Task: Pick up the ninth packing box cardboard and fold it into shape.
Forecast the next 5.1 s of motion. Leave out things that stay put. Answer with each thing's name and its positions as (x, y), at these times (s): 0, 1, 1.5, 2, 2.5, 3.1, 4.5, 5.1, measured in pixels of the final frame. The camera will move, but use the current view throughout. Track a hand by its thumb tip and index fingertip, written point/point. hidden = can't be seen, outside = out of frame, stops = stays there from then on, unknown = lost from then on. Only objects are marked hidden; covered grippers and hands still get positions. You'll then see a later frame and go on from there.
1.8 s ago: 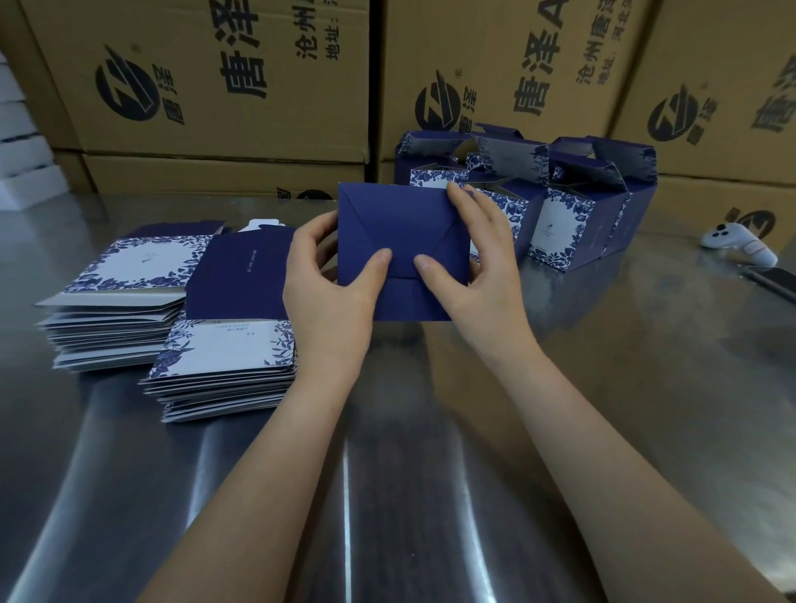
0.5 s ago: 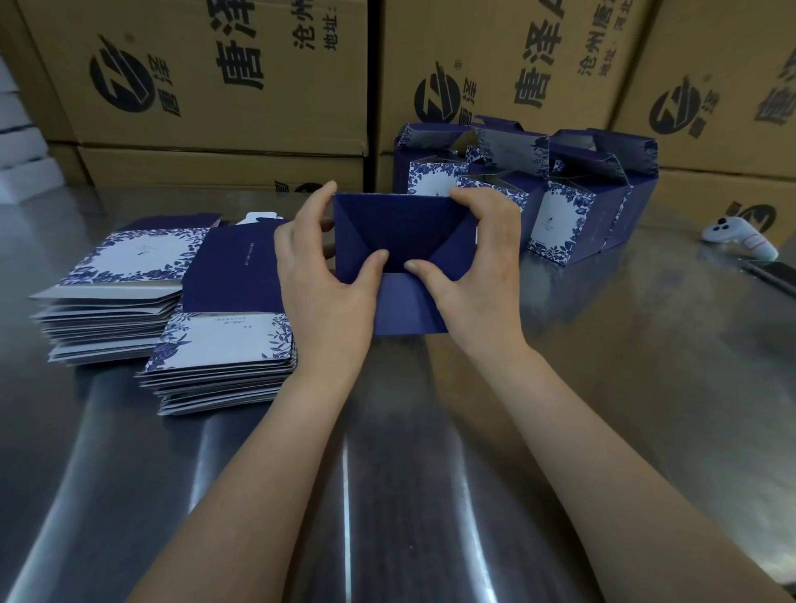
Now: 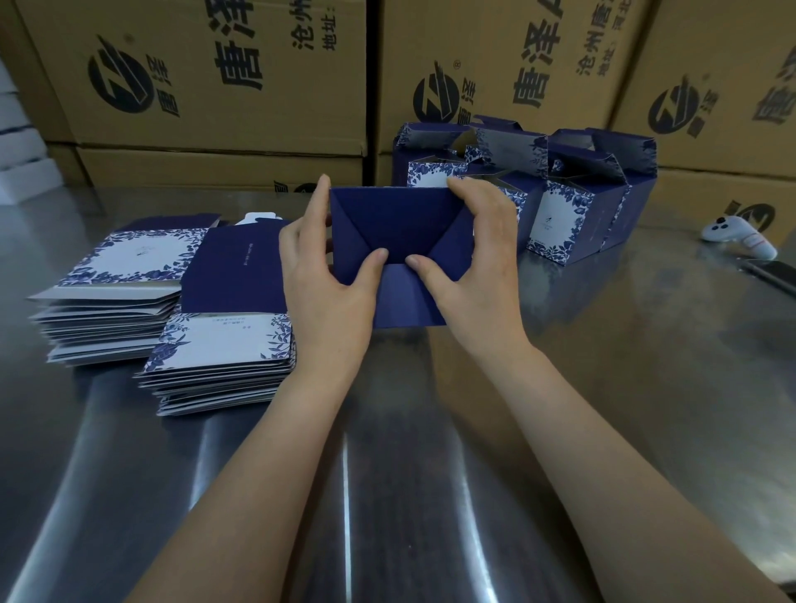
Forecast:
navy and white floral packing box: (402, 252) (403, 242) (398, 212) (415, 211) (411, 236) (384, 243) (413, 246) (417, 247)
left hand: (380, 248)/(317, 176) (381, 247)/(326, 170) (407, 289)/(414, 205) (321, 222)/(264, 200) (339, 232)/(358, 234) (322, 223)/(327, 232) (360, 292)/(346, 241) (361, 295)/(351, 243)
right hand: (415, 252)/(456, 186) (420, 242)/(466, 167) (426, 226)/(472, 212) (498, 211)/(464, 224) (499, 225)/(452, 229) (496, 243)/(482, 231) (377, 289)/(384, 292) (383, 290)/(398, 273)

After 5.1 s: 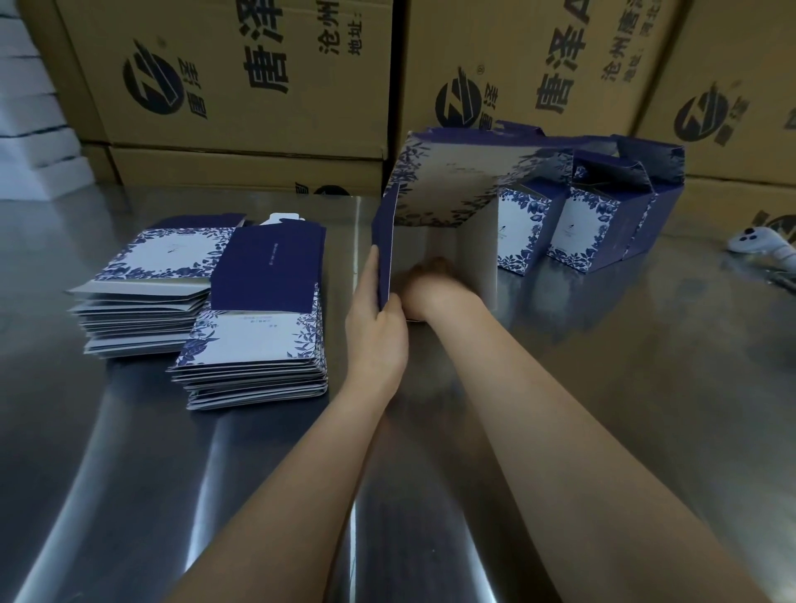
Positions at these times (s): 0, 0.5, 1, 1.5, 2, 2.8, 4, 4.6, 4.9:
navy and white floral packing box: (440, 251) (443, 252) (444, 252) (442, 252) (441, 252) (435, 251) (416, 248) (428, 249) (441, 251)
left hand: (385, 298)/(376, 246) (385, 300)/(378, 251) (386, 301)/(378, 251) (386, 301)/(376, 251) (390, 296)/(374, 244) (382, 293)/(367, 244) (357, 272)/(351, 238) (414, 243)/(372, 201) (407, 236)/(394, 197)
right hand: (404, 293)/(419, 276) (390, 303)/(404, 279) (386, 302)/(401, 277) (393, 287)/(414, 276) (399, 290)/(406, 285) (378, 284)/(378, 291) (481, 233)/(496, 197) (470, 237)/(484, 203) (480, 236)/(490, 202)

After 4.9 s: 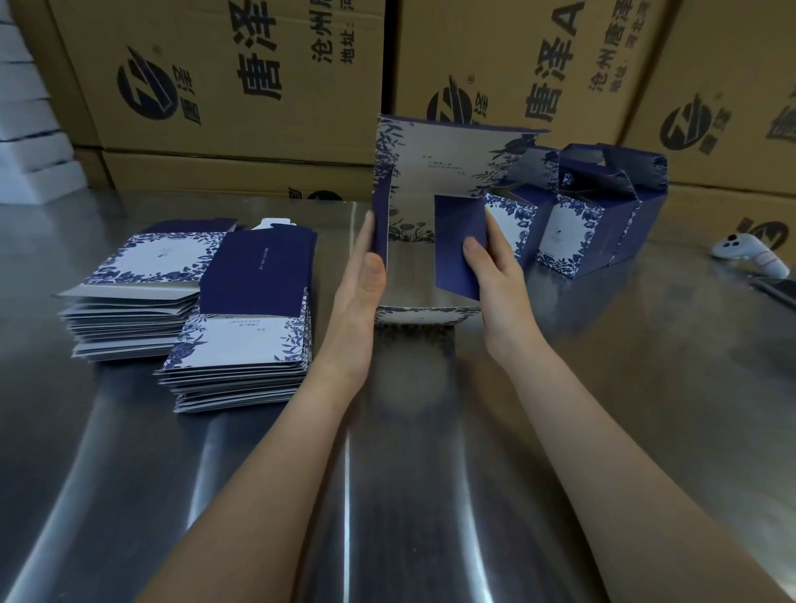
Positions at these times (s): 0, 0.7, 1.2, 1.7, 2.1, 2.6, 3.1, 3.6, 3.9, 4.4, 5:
navy and white floral packing box: (427, 256) (414, 260) (415, 265) (412, 278) (415, 306) (416, 312) stops
left hand: (389, 242)/(380, 203) (386, 269)/(360, 206) (364, 276)/(352, 207) (362, 233)/(362, 218) (364, 239)/(346, 255) (359, 254)/(349, 258) (370, 253)/(362, 226) (363, 267)/(360, 226) (366, 252)/(338, 210) (359, 244)/(358, 224) (358, 253)/(358, 232)
right hand: (466, 241)/(476, 208) (456, 248)/(475, 207) (455, 253)/(470, 205) (454, 246)/(456, 214) (460, 236)/(449, 257) (463, 254)/(492, 265) (447, 253)/(435, 280) (454, 270)/(457, 274) (453, 254)/(457, 212) (456, 246)/(444, 236) (461, 250)/(445, 233)

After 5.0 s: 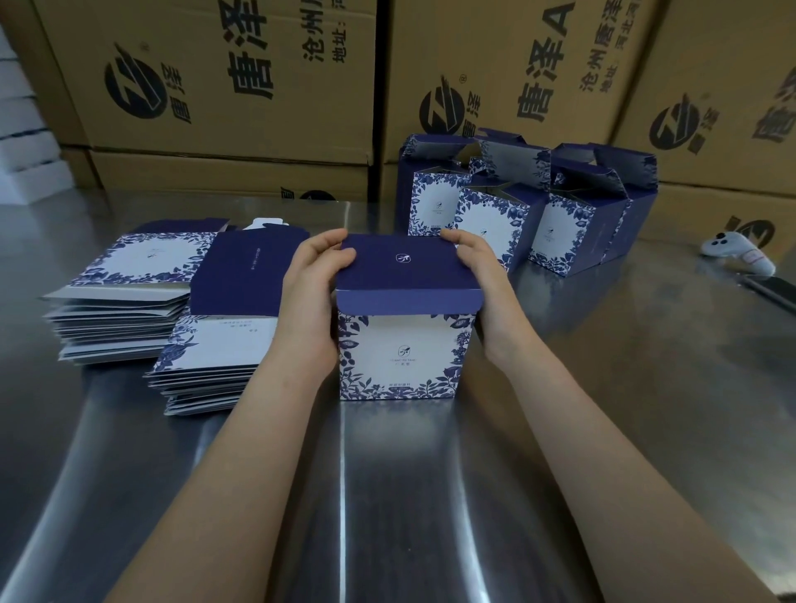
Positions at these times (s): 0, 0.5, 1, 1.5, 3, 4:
navy and white floral packing box: (404, 315) (406, 310) (407, 294) (405, 292) (404, 289) (407, 283)
left hand: (351, 252)/(351, 232) (347, 236)/(351, 244) (387, 246)/(361, 223) (392, 264)/(379, 216) (378, 259)/(385, 245) (371, 262)/(372, 233)
right hand: (455, 249)/(439, 232) (457, 246)/(449, 251) (435, 257)/(445, 224) (432, 268)/(434, 244) (441, 261)/(440, 253) (444, 264)/(442, 248)

